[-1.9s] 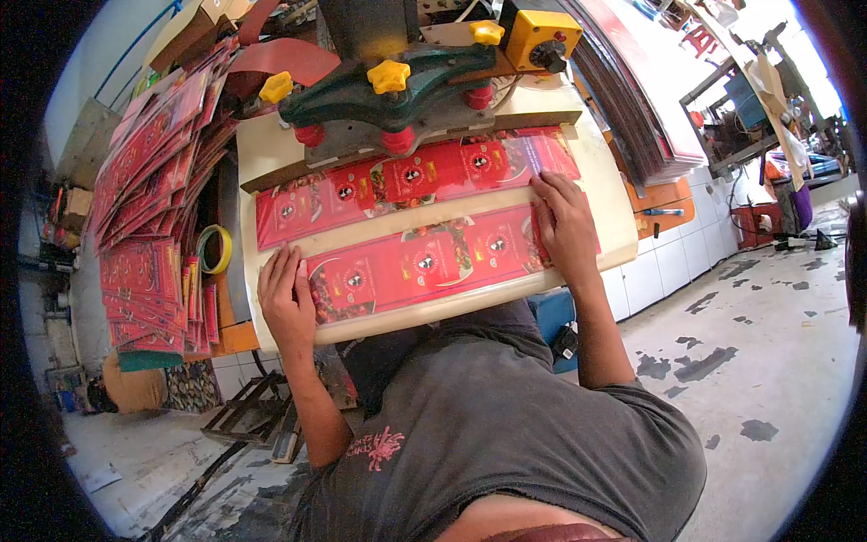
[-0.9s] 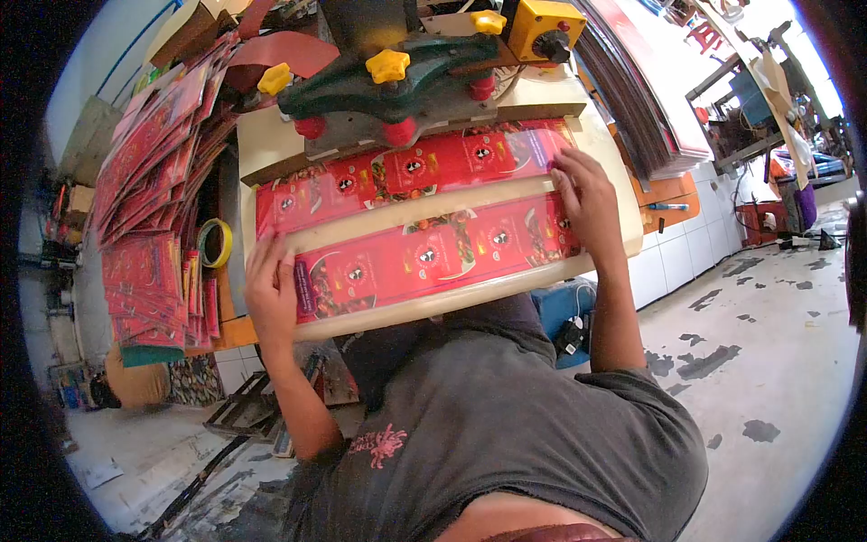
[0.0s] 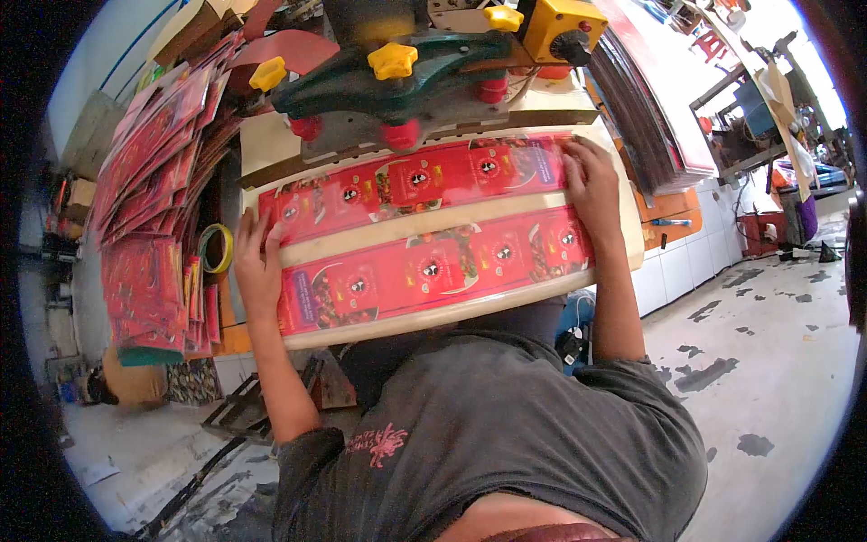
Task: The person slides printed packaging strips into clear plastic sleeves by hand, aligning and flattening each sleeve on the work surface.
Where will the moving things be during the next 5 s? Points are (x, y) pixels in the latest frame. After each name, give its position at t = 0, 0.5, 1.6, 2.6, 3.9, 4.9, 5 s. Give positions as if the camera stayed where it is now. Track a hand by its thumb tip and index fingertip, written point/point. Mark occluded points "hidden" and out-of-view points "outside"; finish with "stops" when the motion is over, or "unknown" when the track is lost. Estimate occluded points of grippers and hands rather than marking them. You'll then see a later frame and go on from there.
red printed packaging strip in clear sleeve: (406, 180) (402, 186) (407, 193) (379, 268) (351, 316) (371, 299) (377, 300)
thin clear plastic offcut: hidden hidden hidden hidden hidden (226, 248) (245, 230)
left hand: (275, 230)/(263, 213) (277, 233)/(265, 215) (242, 238)/(241, 222) (223, 284)/(214, 253) (219, 301)/(212, 279) (220, 303)/(216, 280) (220, 308)/(215, 284)
right hand: (567, 159)/(567, 146) (581, 153)/(583, 146) (603, 155)/(602, 137) (472, 186)/(464, 169) (205, 287)/(190, 278) (214, 205)/(210, 191) (225, 172)/(225, 159)

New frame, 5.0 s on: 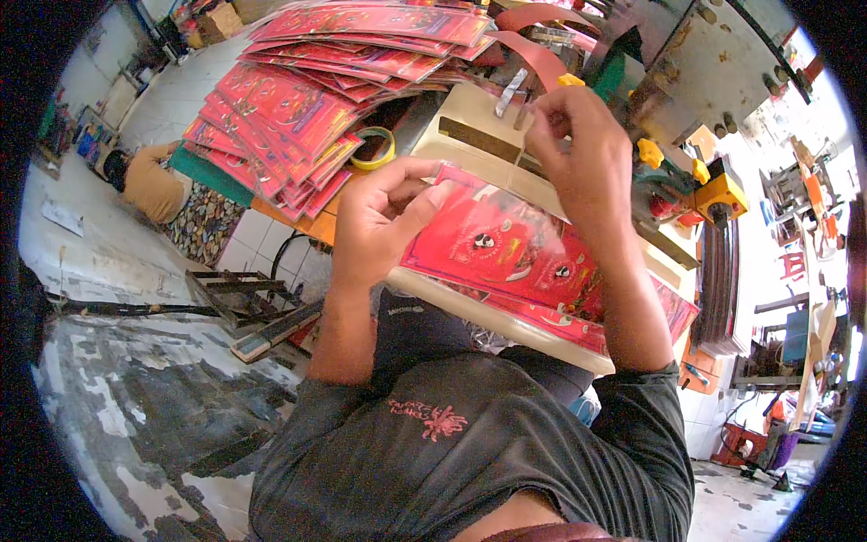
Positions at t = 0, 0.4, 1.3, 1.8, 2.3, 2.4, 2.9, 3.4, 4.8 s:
red printed packaging strip in clear sleeve: (576, 280) (576, 270) (526, 261) (512, 262) (509, 261) (499, 261) (444, 259) (437, 259) (467, 240)
thin clear plastic offcut: (512, 163) (610, 216) (713, 293) (627, 275) (631, 269) (645, 277) (713, 331) hidden (564, 376)
left hand: (440, 191)/(444, 172) (426, 179)/(425, 159) (341, 151)/(344, 135) (326, 155)/(332, 140) (331, 154)/(335, 140) (323, 156)/(327, 143) (290, 156)/(294, 146) (288, 157)/(289, 149) (329, 158)/(332, 151)
right hand: (540, 118)/(547, 112) (559, 205)/(555, 206) (732, 303)/(732, 300) (617, 287)/(630, 262) (648, 271)/(649, 267) (664, 278)/(664, 275) (742, 339)/(741, 338) (647, 343)/(648, 325) (614, 393)/(603, 377)

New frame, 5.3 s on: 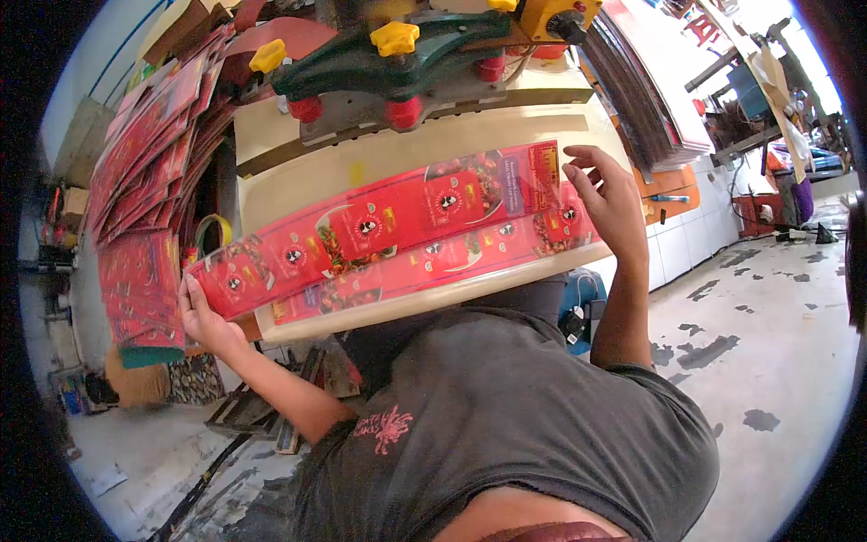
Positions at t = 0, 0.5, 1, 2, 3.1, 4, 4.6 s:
red printed packaging strip in clear sleeve: (352, 233) (381, 230) (414, 232) (367, 242) (311, 260) (292, 262) (281, 251)
left hand: (187, 281)/(189, 268) (194, 274)/(195, 261) (179, 289)/(183, 263) (201, 285)/(204, 237) (255, 265)/(260, 211) (258, 264)/(267, 209) (211, 327)/(222, 213)
right hand: (571, 170)/(571, 151) (623, 150)/(611, 160) (664, 153)/(647, 147) (605, 150)/(585, 144) (556, 171)/(538, 180) (543, 183)/(522, 173) (541, 180)/(518, 172)

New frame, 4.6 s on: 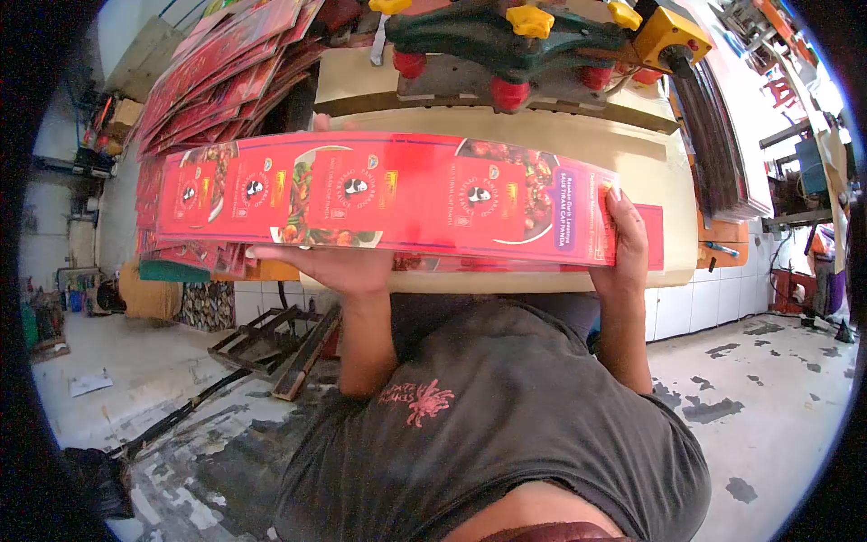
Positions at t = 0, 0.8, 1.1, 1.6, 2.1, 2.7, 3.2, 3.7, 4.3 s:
red printed packaging strip in clear sleeve: (345, 191) (371, 203) (340, 210) (355, 199) (464, 225) (498, 218) (371, 192) (213, 158) (266, 138)
left hand: (248, 252)/(291, 139) (257, 287)/(259, 148) (362, 299)/(368, 136) (289, 282)/(294, 143) (218, 314)/(219, 166) (213, 327)/(215, 157) (255, 306)/(272, 129) (202, 210)/(248, 109) (234, 196)/(308, 117)
right hand: (616, 192)/(595, 178) (637, 188)/(610, 178) (607, 186)/(576, 177) (624, 194)/(598, 183) (705, 226)/(687, 206) (708, 221)/(688, 201) (641, 218)/(624, 200) (480, 302)/(463, 308) (457, 315)/(428, 290)

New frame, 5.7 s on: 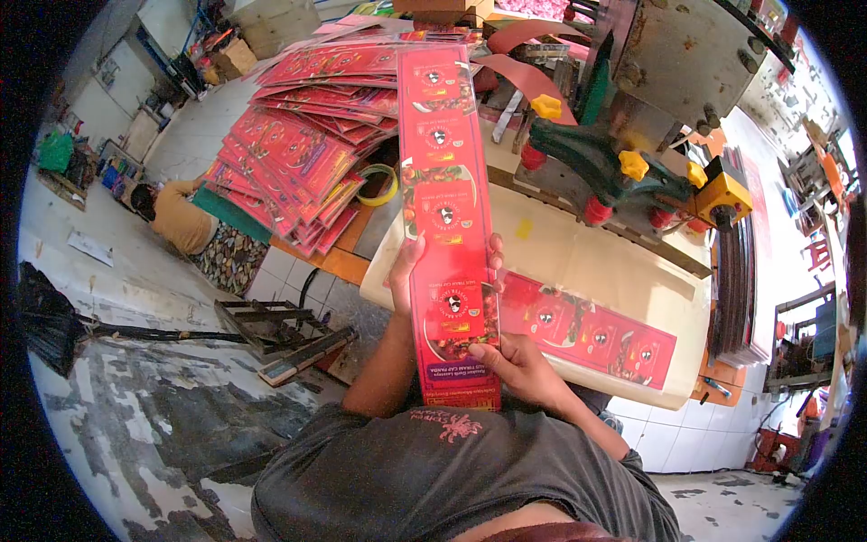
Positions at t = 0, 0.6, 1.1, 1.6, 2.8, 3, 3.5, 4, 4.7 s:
red printed packaging strip in clear sleeve: (443, 196) (443, 201) (395, 166) (462, 211) (540, 251) (493, 242) (475, 241) (466, 241) (464, 246)
left hand: (411, 233)/(485, 224) (413, 244)/(477, 221) (367, 213)/(451, 180) (406, 195)/(420, 176) (428, 225)/(423, 204) (380, 204)/(390, 194) (366, 213)/(377, 202) (363, 216)/(374, 204) (366, 221)/(376, 211)
right hand: (474, 348)/(473, 360) (474, 354)/(464, 357) (492, 360)/(484, 348) (649, 316)/(644, 307) (703, 334)/(698, 318) (688, 330)/(677, 348) (684, 329)/(662, 311) (678, 320)/(659, 323) (673, 315)/(656, 323)

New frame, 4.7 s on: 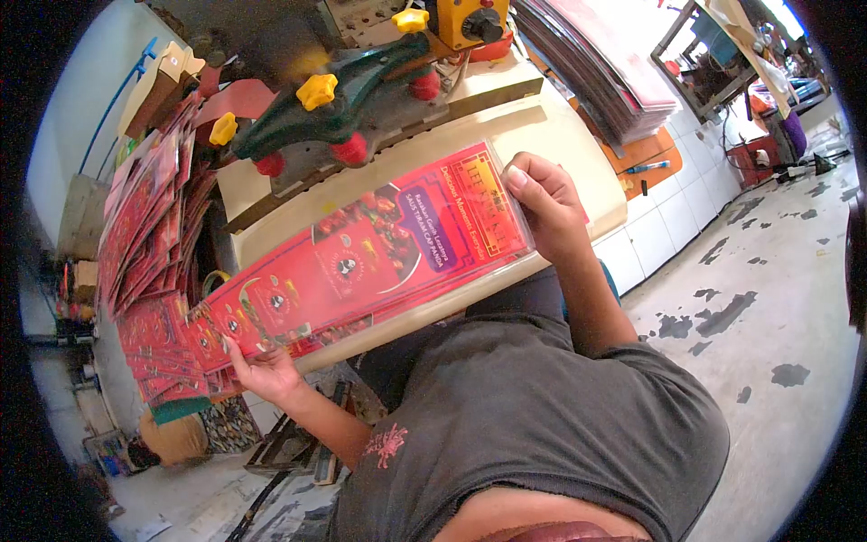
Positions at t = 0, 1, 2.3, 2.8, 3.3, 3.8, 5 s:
red printed packaging strip in clear sleeve: (275, 304) (344, 271) (361, 311) (207, 320) (200, 221) (200, 224) (185, 228)
left hand: (227, 339)/(229, 321) (221, 350)/(222, 330) (373, 344)/(354, 323) (202, 352)/(188, 336) (219, 216)/(196, 216) (295, 194)/(256, 167) (253, 180)/(228, 158)
right hand: (511, 170)/(503, 192) (575, 138)/(568, 156) (547, 203)/(534, 195) (513, 235)/(509, 238) stops

